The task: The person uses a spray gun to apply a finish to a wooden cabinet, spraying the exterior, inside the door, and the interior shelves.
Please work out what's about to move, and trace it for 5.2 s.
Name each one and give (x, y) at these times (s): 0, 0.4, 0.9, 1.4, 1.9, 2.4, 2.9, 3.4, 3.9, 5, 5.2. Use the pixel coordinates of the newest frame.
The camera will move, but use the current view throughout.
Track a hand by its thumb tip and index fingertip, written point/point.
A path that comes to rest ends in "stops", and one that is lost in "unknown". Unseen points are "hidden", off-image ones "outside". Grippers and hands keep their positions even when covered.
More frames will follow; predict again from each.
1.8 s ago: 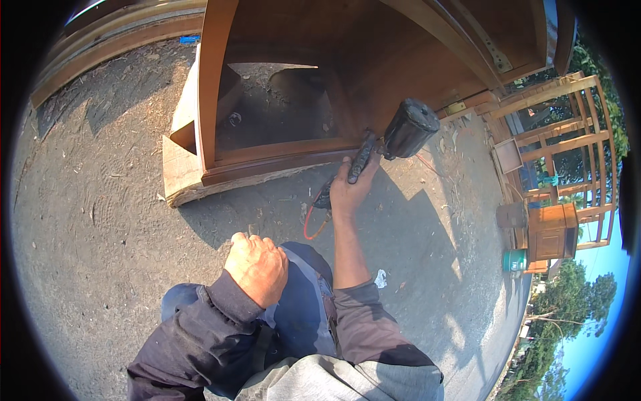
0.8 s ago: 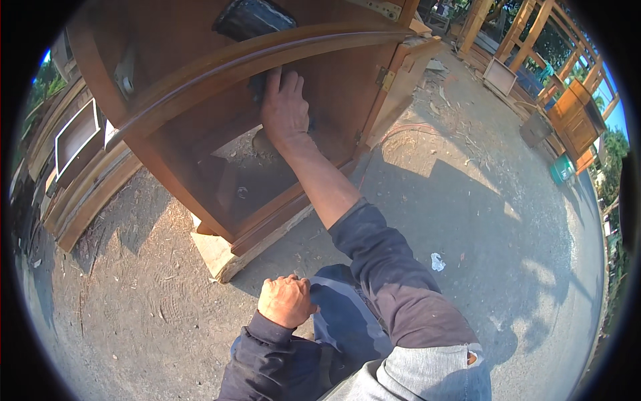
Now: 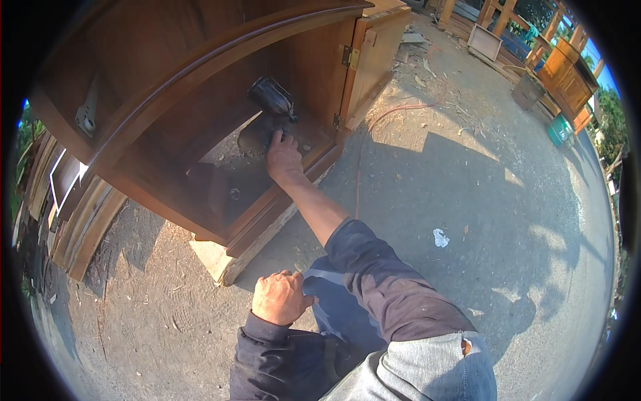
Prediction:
spray gun with dark paint cup: (275, 112) (238, 58) (238, 50) (265, 97) (217, 20) (260, 91) (264, 112) (251, 169) (233, 145) (402, 170) (433, 148)
left hand: (316, 301)/(294, 288) (317, 298)/(296, 285) (319, 294)/(298, 284) (320, 291)/(299, 282) (322, 290)/(303, 276) (324, 288)/(304, 276) (330, 289)/(310, 277) (347, 294)/(331, 282) (332, 292)/(327, 291) (350, 285)/(341, 267) (357, 284)/(349, 264)
right hand: (276, 153)/(281, 130) (245, 104)/(249, 75) (245, 92)/(250, 65) (266, 137)/(269, 115) (228, 76)/(229, 76) (264, 124)/(263, 104) (274, 137)/(273, 125) (273, 191)/(269, 185) (246, 168)/(234, 163) (410, 200)/(407, 181) (436, 184)/(435, 162)

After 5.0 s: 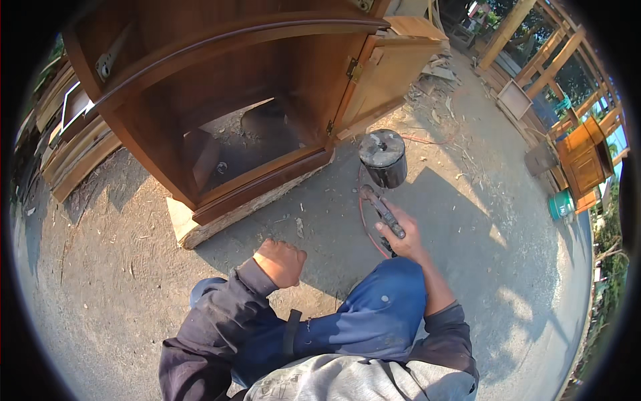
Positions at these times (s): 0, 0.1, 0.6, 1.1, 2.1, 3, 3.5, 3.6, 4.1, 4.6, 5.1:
spray gun with dark paint cup: (381, 193) (419, 183) (437, 110) (414, 100) (381, 172) (435, 133) (471, 184) (482, 186) (497, 185) (518, 183) (520, 71)
paneled wooden cabinet door: (386, 80) (386, 80) (386, 80) (386, 80) (386, 80) (386, 80) (386, 80) (400, 87) (397, 81) (366, 69) (403, 76)
left hand: (295, 283)/(293, 264) (303, 285)/(303, 265) (297, 264)/(290, 250) (302, 268)/(292, 260) (289, 280)/(288, 271) (290, 265)/(281, 251) (464, 77)/(454, 59) (469, 70)/(459, 49) (463, 49)/(430, 33) (464, 58)/(446, 31) (369, 197)/(369, 175)
right hand: (379, 224)/(383, 206) (410, 217)/(417, 196) (407, 140)/(428, 117) (382, 130)/(409, 108) (364, 195)/(374, 182) (426, 146)/(431, 135) (466, 203)/(464, 197) (477, 207)/(475, 200) (491, 205)/(487, 197) (508, 201)/(505, 190) (506, 72)/(499, 65)

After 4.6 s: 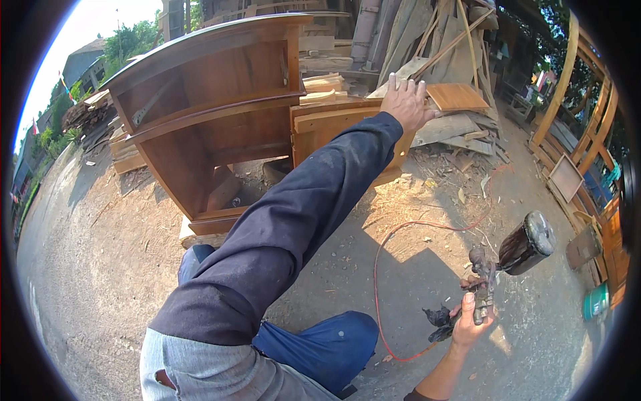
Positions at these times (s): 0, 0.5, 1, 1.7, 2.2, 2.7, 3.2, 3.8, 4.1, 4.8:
spray gun with dark paint cup: (493, 273) (409, 98) (165, 122) (503, 280) (523, 295) (521, 288) (393, 238) (350, 226) (338, 193) (329, 206)
paneled wooden cabinet door: (346, 135) (353, 141) (353, 141) (382, 150) (363, 152) (299, 206) (192, 191) (232, 168) stops
left hand: (435, 115)/(418, 86) (285, 245)/(289, 227) (250, 280)/(256, 275) (428, 109)/(401, 101) (464, 145)/(436, 117) (347, 255)/(344, 213) (170, 291)/(175, 246) (198, 217)/(195, 189) (207, 273)/(205, 250) (201, 275)/(199, 258)
right hand: (468, 295)/(474, 281) (377, 108)/(385, 103) (155, 161)/(170, 124) (478, 309)/(489, 289) (511, 312)/(513, 302) (508, 309)/(513, 290) (367, 264)/(392, 235) (323, 253)/(342, 233) (309, 217)/(330, 197) (313, 228)/(326, 212)

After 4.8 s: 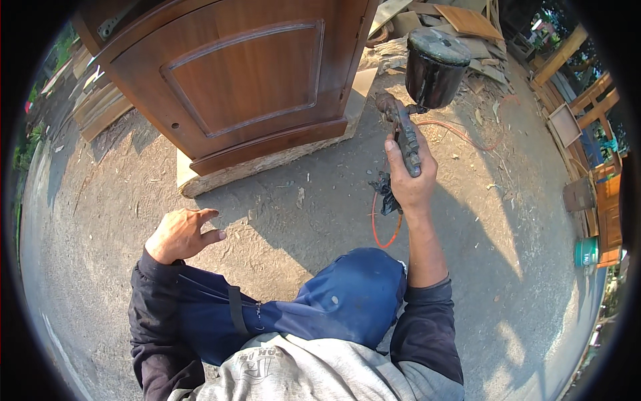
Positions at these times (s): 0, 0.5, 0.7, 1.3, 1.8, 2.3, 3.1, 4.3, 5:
spray gun with dark paint cup: (409, 115) (387, 145) (395, 139) (468, 79) (417, 110) (377, 146) (411, 90) (381, 104) (363, 108)
right hand: (389, 144)/(401, 124) (374, 170)/(383, 153) (379, 164)/(388, 149) (438, 96)/(444, 83) (398, 138)/(406, 122) (366, 170)/(376, 153) (377, 125)/(397, 98) (361, 141)/(376, 113) (345, 144)/(357, 117)

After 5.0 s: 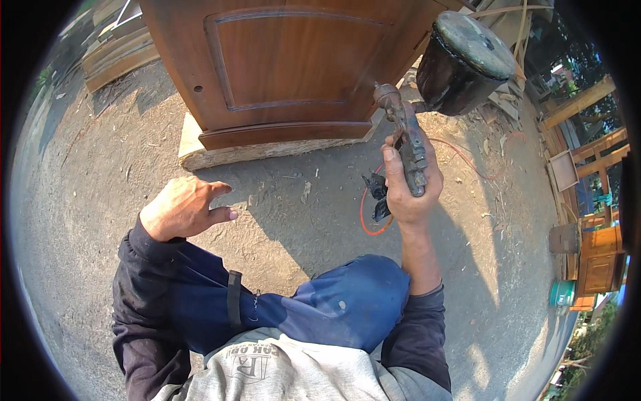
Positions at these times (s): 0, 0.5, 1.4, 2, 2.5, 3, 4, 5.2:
spray gun with dark paint cup: (415, 120) (373, 151) (458, 87) (351, 140) (325, 157) (369, 89) (310, 162) (294, 101)
left hand: (234, 217)/(221, 191) (236, 218)/(223, 190) (233, 220)/(221, 191) (260, 281)/(251, 257) (240, 253)/(241, 237) (251, 251)/(271, 218) (238, 252)/(243, 217) (228, 254)/(242, 226)
right hand: (389, 151)/(406, 127) (358, 179)/(369, 158) (408, 128)/(434, 97) (331, 175)/(345, 152) (307, 189)/(324, 168) (304, 136)/(329, 116) (290, 188)/(305, 174) (260, 143)/(287, 113)

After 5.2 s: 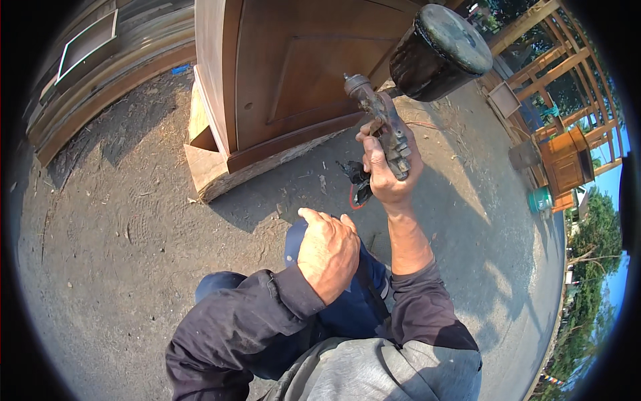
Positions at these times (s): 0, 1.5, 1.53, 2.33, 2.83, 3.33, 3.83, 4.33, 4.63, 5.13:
spray gun with dark paint cup: (389, 108) (396, 89) (392, 91) (304, 168) (334, 123) (438, 111) (340, 124) (308, 160) (291, 169) (336, 105)
left hand: (338, 243)/(340, 215) (326, 251)/(317, 238) (329, 251)/(320, 238) (321, 261)/(311, 254) (326, 264)/(313, 256) (329, 270)/(320, 265) (329, 275)/(318, 271) (325, 275)/(315, 273) (325, 275)/(313, 271) (329, 277)/(319, 272)
right hand: (367, 140)/(380, 116) (356, 129)/(378, 99) (354, 129)/(376, 100) (306, 195)/(309, 171) (322, 163)/(331, 132) (378, 160)/(401, 113) (319, 171)/(340, 135) (305, 193)/(311, 166) (293, 205)/(297, 176) (307, 161)/(333, 116)

